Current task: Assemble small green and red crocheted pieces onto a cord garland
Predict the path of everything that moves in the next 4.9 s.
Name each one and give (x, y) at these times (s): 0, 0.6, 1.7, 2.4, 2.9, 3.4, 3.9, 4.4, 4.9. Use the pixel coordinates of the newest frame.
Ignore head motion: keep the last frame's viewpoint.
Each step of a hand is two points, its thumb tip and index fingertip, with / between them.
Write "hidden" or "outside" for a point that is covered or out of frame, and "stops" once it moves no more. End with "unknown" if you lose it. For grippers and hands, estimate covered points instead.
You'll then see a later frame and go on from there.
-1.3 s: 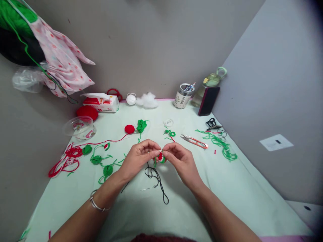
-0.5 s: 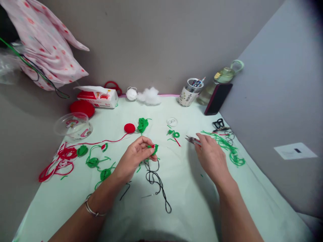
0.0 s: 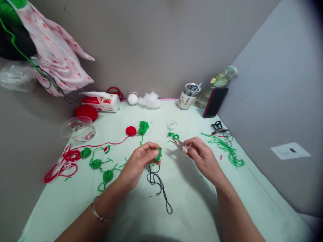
orange thread snips: (183, 148) (175, 160) (183, 145) (197, 150) stops
green and red crocheted piece: (158, 155) (165, 163) (164, 163) (168, 170) (157, 176) (135, 164) (124, 158) (117, 154) (117, 154)
black cord: (157, 184) (157, 184) (157, 184) (157, 184) (157, 184) (157, 184) (156, 200) (178, 139) (139, 128)
left hand: (160, 150)/(160, 149) (167, 159)/(168, 159) (168, 157)/(170, 159) (166, 168)/(167, 168) (150, 179)/(151, 171) (124, 152)/(127, 145) (144, 173)/(155, 171) (76, 164)/(86, 176) outside
right hand: (188, 146)/(182, 146) (170, 164)/(167, 158) (186, 149)/(179, 146) (173, 163)/(171, 169) (186, 202)/(178, 198) unknown

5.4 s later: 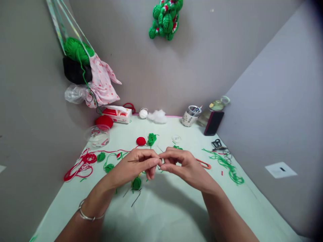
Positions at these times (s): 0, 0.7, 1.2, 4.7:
black cord: (160, 160) (173, 162) (180, 155) (154, 187)
sewing needle: (160, 149) (183, 139) (189, 136) (182, 154)
left hand: (159, 159)/(161, 167) (144, 146)/(144, 149) (174, 166)/(174, 158) (119, 156)/(119, 156)
right hand: (161, 164)/(157, 162) (186, 147)/(187, 155) (194, 144)/(191, 150) (184, 155)/(183, 158)

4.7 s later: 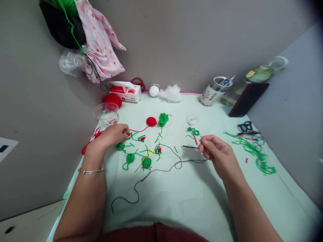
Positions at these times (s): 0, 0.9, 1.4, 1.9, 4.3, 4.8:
black cord: (164, 168) (156, 126) (163, 132) (203, 170) (120, 173) hidden
sewing needle: (200, 136) hidden hidden outside (253, 138) (249, 137)
right hand: (202, 139)/(201, 142) (292, 169)/(301, 170) (305, 192)/outside (317, 174)/(319, 179) (247, 144)/(255, 147) (246, 142)/(253, 148)

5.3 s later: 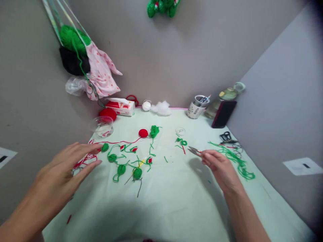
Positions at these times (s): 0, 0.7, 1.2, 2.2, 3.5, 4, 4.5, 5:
green and red crocheted piece: (134, 149) (134, 149) (134, 149) (134, 149) (134, 149) (170, 151) (190, 151) (190, 151)
green and red crocheted piece: (123, 148) (123, 148) (123, 148) (123, 148) (123, 148) (164, 148) (184, 151) (184, 151)
yellow crochet hook: (142, 163) (142, 163) (142, 163) (142, 163) (142, 163) (165, 161) (182, 172) (182, 172)
green crocheted ball: (105, 147) (105, 147) (105, 147) (105, 147) (122, 155) hidden hidden hidden
green crocheted ball: (121, 169) hidden hidden (127, 169) (141, 183) (155, 187) (174, 198) (174, 198)
left hand: (95, 163)/(99, 148) (145, 171)/(152, 163) (147, 157)/(148, 155) (135, 169)/(131, 150) (123, 151)/(122, 153) (174, 166)/(167, 149) (152, 166)/(152, 153) (116, 209)/(121, 191)
right hand: (204, 153)/(203, 154) (169, 160)/(170, 164) (173, 161)/(170, 159) (176, 159)/(174, 160) (177, 161)/(174, 164) (177, 158)/(175, 159) (201, 158)/(200, 160) (200, 158)/(201, 160)

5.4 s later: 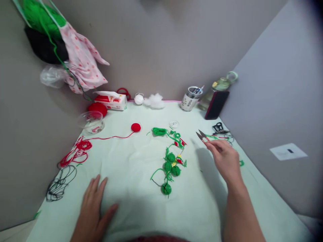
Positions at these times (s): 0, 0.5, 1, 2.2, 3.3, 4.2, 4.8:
orange thread snips: (206, 140) (212, 137) (215, 139) (242, 139) (146, 168) stops
green and red crocheted piece: (180, 161) (180, 161) (180, 161) (214, 154) hidden hidden hidden
yellow crochet hook: (175, 163) (175, 163) (175, 163) (212, 154) (217, 159) (217, 159) (218, 154)
small green yarn bundle: (159, 132) (163, 132) (141, 89) (138, 106) stops
green crocheted ball: (166, 189) (166, 189) (166, 189) (208, 175) hidden hidden hidden
green crocheted ball: (176, 171) (176, 171) (176, 171) (206, 160) hidden hidden hidden
left hand: (116, 197)/(111, 176) (167, 138)/(165, 128) (153, 92)/(145, 81) (201, 151)/(205, 140) (147, 157)/(148, 157) (149, 160)/(150, 161) (148, 160)/(150, 161)
right hand: (206, 143)/(205, 145) (216, 142)/(212, 144) (220, 142)/(215, 144) (249, 144)/(245, 146) (215, 135)/(212, 137) (227, 166)/(225, 170) (225, 167)/(226, 171)

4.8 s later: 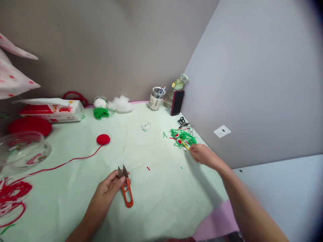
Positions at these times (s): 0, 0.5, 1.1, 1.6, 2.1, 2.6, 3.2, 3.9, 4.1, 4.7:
yellow crochet hook: (186, 145) (195, 150) (155, 187) (167, 159) (152, 146) (151, 133) (177, 138) (175, 142) (176, 143) (184, 141)
left hand: (126, 175)/(128, 174) (127, 174)/(125, 167) stops
right hand: (192, 153)/(193, 157) (199, 165)/(201, 168) (173, 189)/(176, 194) (172, 167)/(172, 170) (158, 155)/(162, 159) (149, 141)/(153, 144) (172, 148)/(176, 153) (174, 151)/(179, 156) (175, 151)/(179, 155) (183, 149)/(187, 153)

